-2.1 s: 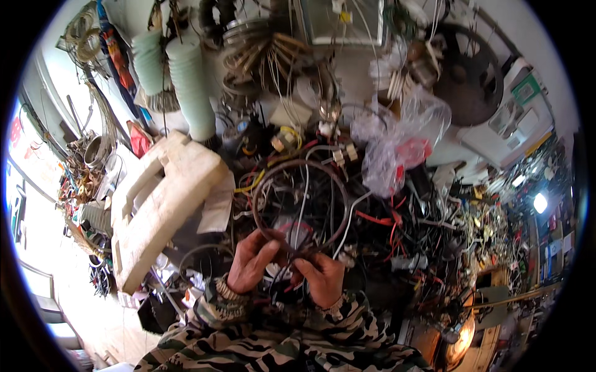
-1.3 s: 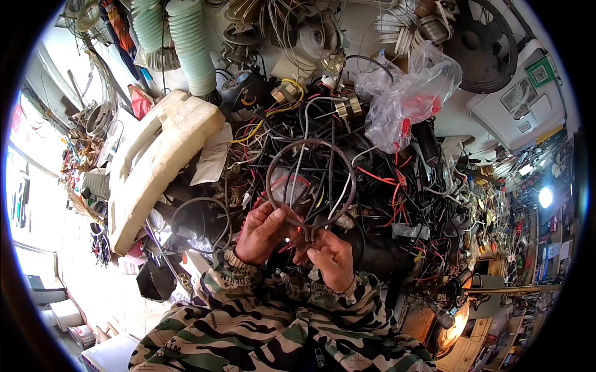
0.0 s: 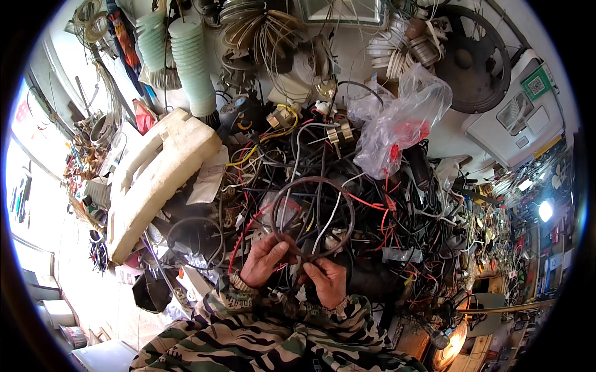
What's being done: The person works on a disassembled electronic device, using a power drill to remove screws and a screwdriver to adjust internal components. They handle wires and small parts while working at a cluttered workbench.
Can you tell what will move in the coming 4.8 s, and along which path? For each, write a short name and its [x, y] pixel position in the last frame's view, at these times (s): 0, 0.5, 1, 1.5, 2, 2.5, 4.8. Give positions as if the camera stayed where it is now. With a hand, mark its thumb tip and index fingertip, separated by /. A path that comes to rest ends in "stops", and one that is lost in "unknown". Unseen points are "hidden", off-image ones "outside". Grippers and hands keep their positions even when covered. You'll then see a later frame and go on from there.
ring-shaped heating element: [313, 218] [310, 219] [307, 220] [308, 223] [309, 225] [282, 184] outside
left hand: [283, 243]/[292, 243] [282, 244]/[290, 238] [278, 242]/[286, 240] [279, 242]/[287, 239] [280, 244]/[288, 242] [256, 218]/[263, 217] outside
right hand: [307, 265]/[300, 263] [305, 266]/[300, 262] [313, 269]/[299, 260] [312, 269]/[298, 260] [304, 271]/[297, 264] [291, 263]/[291, 255] [307, 204]/[312, 193]

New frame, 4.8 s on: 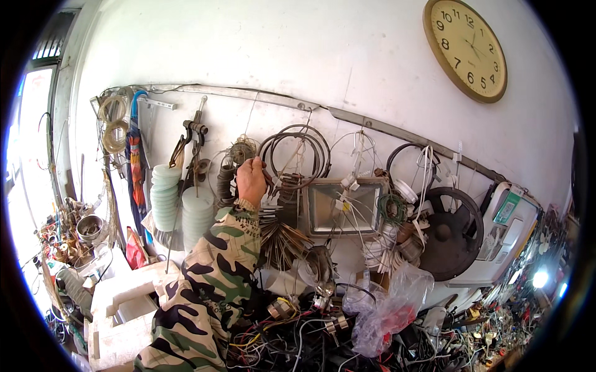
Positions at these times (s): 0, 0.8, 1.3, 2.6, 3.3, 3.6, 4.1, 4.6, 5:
left hand: [257, 158]/[264, 167] [266, 152]/[272, 158] [262, 144]/[267, 152] [254, 136]/[258, 144] [256, 146]/[263, 158] [258, 154]/[263, 163] [267, 165]/[270, 170] [259, 176]/[254, 167] [264, 353]/[262, 346]
right hand: outside/[313, 370] outside/[314, 366] outside/[315, 365] outside/[316, 365] outside/[318, 365] outside/[318, 365] outside/[319, 367] outside/[319, 368] outside

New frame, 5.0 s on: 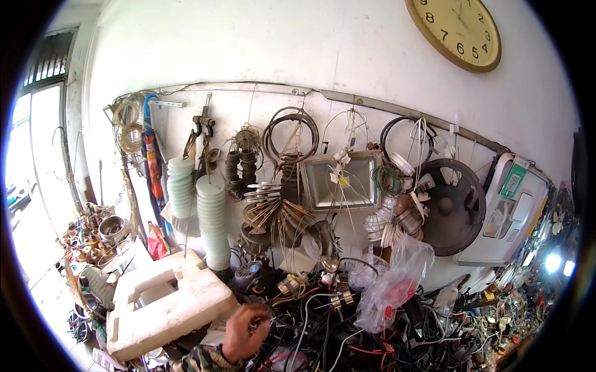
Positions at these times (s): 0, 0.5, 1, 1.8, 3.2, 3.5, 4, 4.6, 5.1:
left hand: [266, 322]/[265, 316] outside outside unknown

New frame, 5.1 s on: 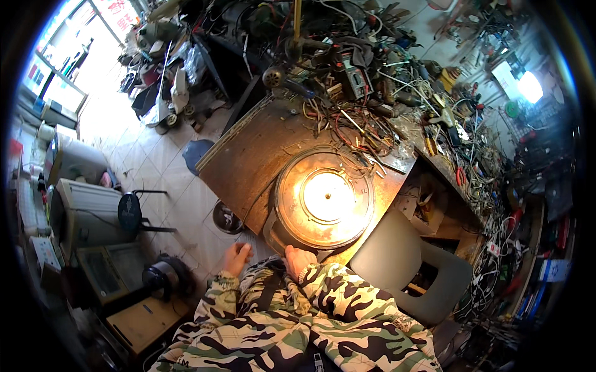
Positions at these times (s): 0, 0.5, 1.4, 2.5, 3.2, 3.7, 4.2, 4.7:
round black electric griddle: [324, 199] [323, 198] [318, 195] [361, 177] [331, 194] [332, 192] [334, 189] [330, 195]
metal pliers: [373, 165] [373, 165] [373, 165] hidden hidden hidden hidden [386, 161]
left hand: [247, 245]/[247, 247] [266, 229]/[272, 235] [226, 231]/[237, 223] [442, 174]/[426, 156] [287, 215]/[266, 209] [291, 214]/[276, 208] [290, 215]/[282, 205] [275, 227]/[262, 222]
right hand: [287, 258]/[290, 255] [296, 249]/[301, 241] [274, 248]/[282, 230] [448, 181]/[425, 172] [388, 201]/[369, 209] [384, 234]/[385, 240] [393, 229]/[393, 234] [380, 158]/[383, 156]

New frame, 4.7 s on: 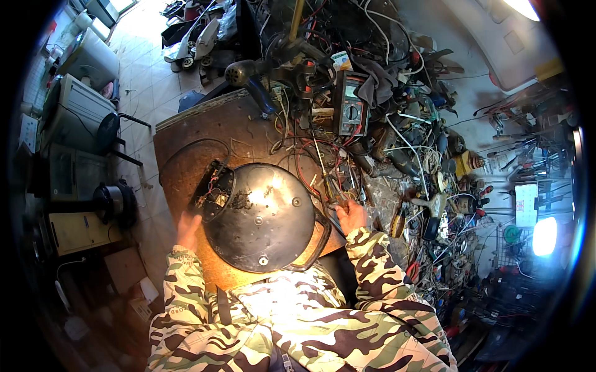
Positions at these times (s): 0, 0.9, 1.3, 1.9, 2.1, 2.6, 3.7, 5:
yellow and black cordless drill: [393, 154] [393, 154] [396, 157] [401, 144] [421, 156] [316, 233] [264, 235] [273, 234]
black power cord: [189, 145] [189, 145] [189, 145] [189, 145] [189, 145] [189, 145] [199, 150] [180, 213]
metal pliers: [333, 218] [407, 206] hidden hidden hidden hidden hidden hidden
left hand: [196, 218]/[191, 206] [188, 214]/[188, 206] [203, 212]/[199, 200] [211, 214]/[204, 205] [215, 216]/[206, 211] [221, 216]/[210, 219] [245, 157]/[241, 155] [176, 219]/[181, 216]
right hand: [336, 209]/[342, 208] [412, 201]/[412, 201] [393, 162]/[409, 147] [413, 156]/[422, 130] [423, 169]/[427, 161] [357, 258]/[365, 226] [316, 272]/[318, 258] [324, 264]/[316, 236]

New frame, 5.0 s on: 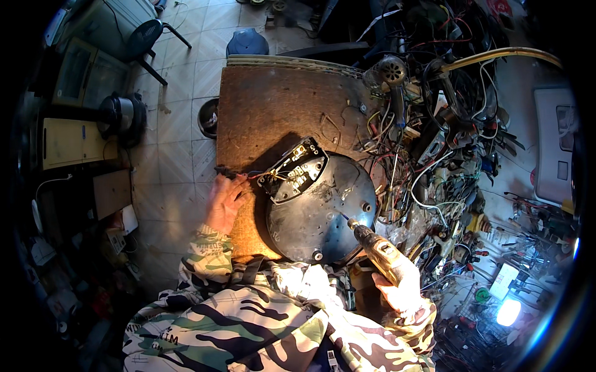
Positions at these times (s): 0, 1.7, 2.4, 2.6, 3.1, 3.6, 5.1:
yellow and black cordless drill: [388, 260] [372, 204] [373, 209] [372, 209] [341, 251] [333, 242] [320, 244]
left hand: [222, 181]/[228, 177] [278, 189]/[270, 167] stops
right hand: [379, 279]/[381, 252] [374, 216]/[376, 199] [375, 221]/[373, 207] [375, 222]/[375, 210] [337, 266]/[340, 244] [335, 256]/[337, 242] [326, 256]/[343, 240]

